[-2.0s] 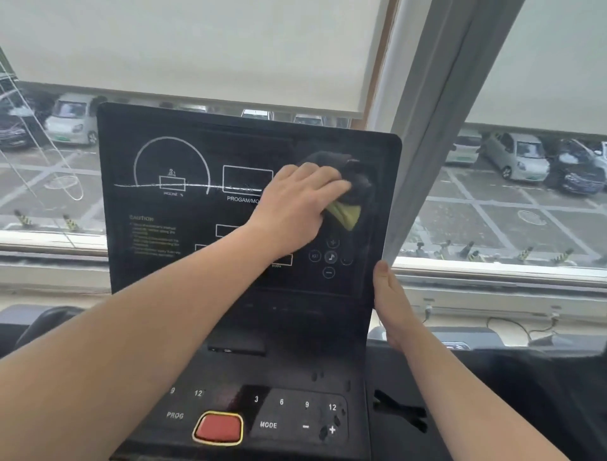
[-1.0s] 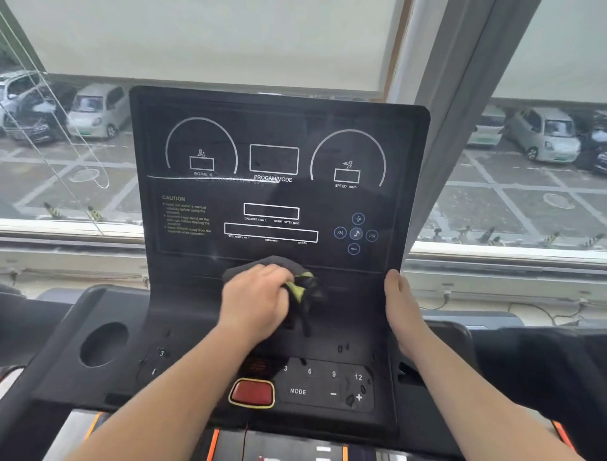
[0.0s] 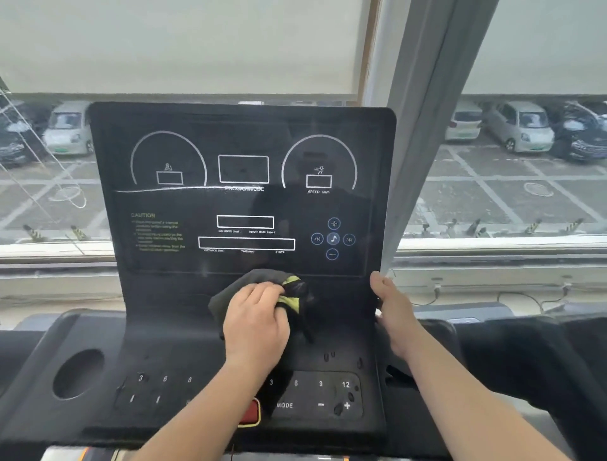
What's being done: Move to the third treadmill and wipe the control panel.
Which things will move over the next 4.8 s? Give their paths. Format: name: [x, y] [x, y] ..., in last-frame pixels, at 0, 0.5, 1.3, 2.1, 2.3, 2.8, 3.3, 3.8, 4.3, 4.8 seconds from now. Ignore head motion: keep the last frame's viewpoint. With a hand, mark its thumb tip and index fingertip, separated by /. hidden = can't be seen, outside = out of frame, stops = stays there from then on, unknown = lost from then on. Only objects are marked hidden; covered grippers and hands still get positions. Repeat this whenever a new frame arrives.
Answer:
gray and green rag: [267, 295] [362, 263] [316, 291] [147, 300] [127, 325] [164, 261] [155, 294] [110, 359] [140, 365] [148, 359]
left hand: [272, 307]/[279, 297] [344, 273]/[364, 261] [308, 303]/[316, 300] [130, 309]/[144, 306] [114, 335]/[130, 333] [155, 276]/[169, 275] [140, 317]/[147, 314] [110, 371]/[125, 381] [92, 386]/[109, 359] [93, 382]/[111, 360]
right hand: [371, 271]/[359, 279] [396, 276]/[364, 280] [373, 281]/[359, 293] [190, 307]/[170, 303] [188, 328]/[166, 324] [192, 328]/[175, 321] [175, 344]/[158, 336] [131, 379]/[118, 359] [97, 415]/[144, 372] [116, 411]/[134, 373]

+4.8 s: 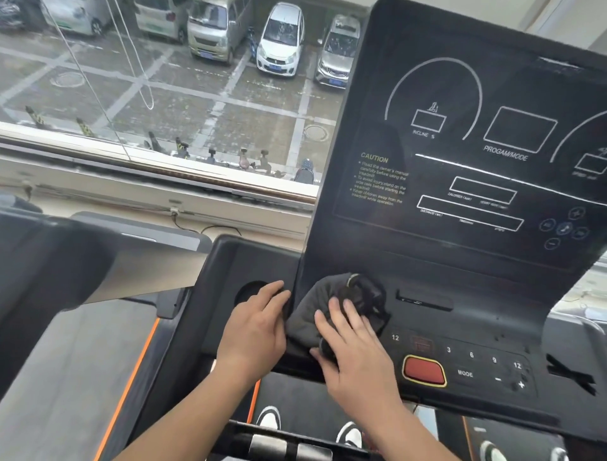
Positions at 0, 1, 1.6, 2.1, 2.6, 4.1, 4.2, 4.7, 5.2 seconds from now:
gray and green rag: [337, 307] [335, 297] [338, 297] [338, 303] [365, 333] [380, 332] [420, 339] [496, 312] [510, 358]
left hand: [276, 316]/[285, 298] [275, 313]/[283, 295] [275, 315]/[282, 297] [277, 317]/[283, 299] [277, 311]/[289, 297] [285, 316]/[292, 297] [285, 317]/[293, 298] [384, 310]/[398, 293] [507, 407]/[517, 358]
right hand: [316, 351]/[319, 316] [314, 329]/[319, 295] [318, 333]/[321, 300] [316, 337]/[321, 308] [377, 375]/[354, 344] [370, 359]/[382, 347] [414, 385]/[433, 374] [485, 349]/[494, 330] [570, 391]/[556, 351]

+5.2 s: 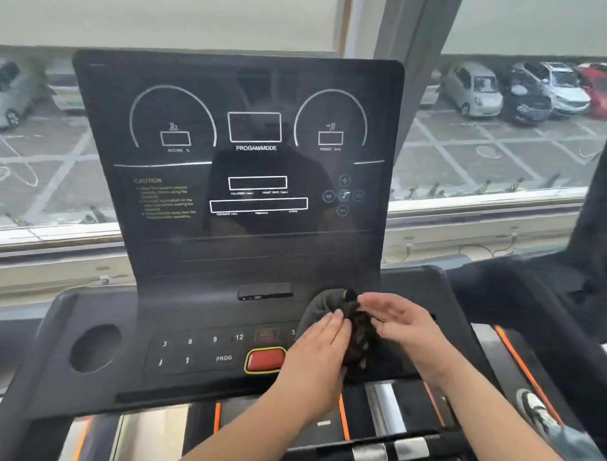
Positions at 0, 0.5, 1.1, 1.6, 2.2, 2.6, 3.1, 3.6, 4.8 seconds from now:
gray and green rag: [340, 321] [360, 301] [383, 321] [385, 326] [385, 325] [369, 279] [390, 347] [361, 318] [326, 337]
left hand: [342, 368]/[346, 320] [360, 347]/[365, 312] [385, 361]/[381, 328] [385, 362]/[384, 330] [381, 361]/[383, 331] [352, 307]/[360, 280] [381, 391]/[377, 359] [365, 343]/[353, 317] [319, 353]/[318, 326]
right hand: [372, 335]/[361, 302] [396, 312]/[387, 290] [399, 297]/[385, 291] [397, 296]/[386, 289] [400, 292]/[384, 296] [402, 290]/[384, 289] [398, 292]/[385, 288] [393, 296]/[385, 289] [341, 295]/[341, 311]

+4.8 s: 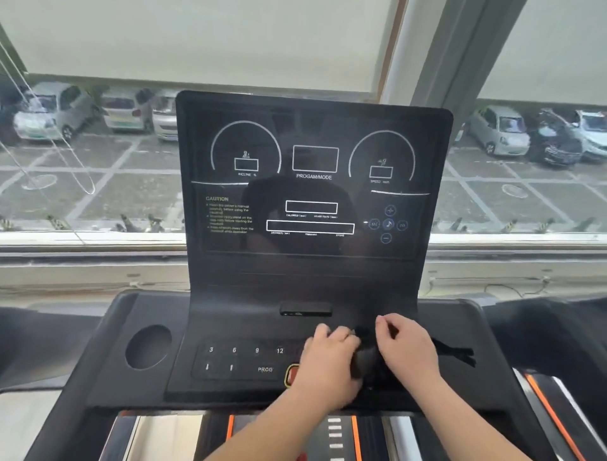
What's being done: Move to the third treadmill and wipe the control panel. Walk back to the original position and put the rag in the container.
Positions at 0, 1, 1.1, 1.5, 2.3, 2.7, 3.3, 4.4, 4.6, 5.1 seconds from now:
gray and green rag: [365, 359] [425, 334] [425, 351] [417, 317] outside outside outside hidden hidden hidden
left hand: [359, 374]/[356, 347] [423, 357]/[422, 328] [428, 370]/[416, 349] [406, 326]/[404, 307] outside outside outside unknown
right hand: [381, 319]/[380, 335] [444, 316]/[428, 326] [442, 317]/[427, 327] [458, 333]/[445, 328] [405, 407]/[392, 408] outside outside unknown

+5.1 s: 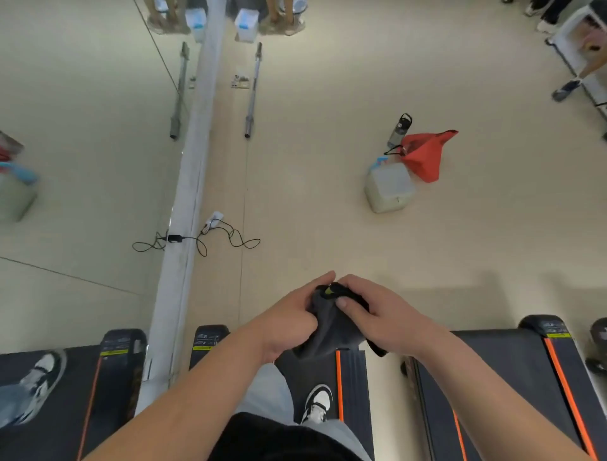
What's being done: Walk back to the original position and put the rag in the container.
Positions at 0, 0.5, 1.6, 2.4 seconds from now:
gray and green rag: [333, 323] [311, 205] [406, 122] [392, 176]
left hand: [309, 325]/[329, 276] [300, 196]/[325, 158] [402, 113]/[406, 113] [390, 170]/[394, 168]
right hand: [339, 300]/[328, 299] [312, 176]/[312, 161] [421, 122]/[415, 127] [396, 181]/[403, 182]

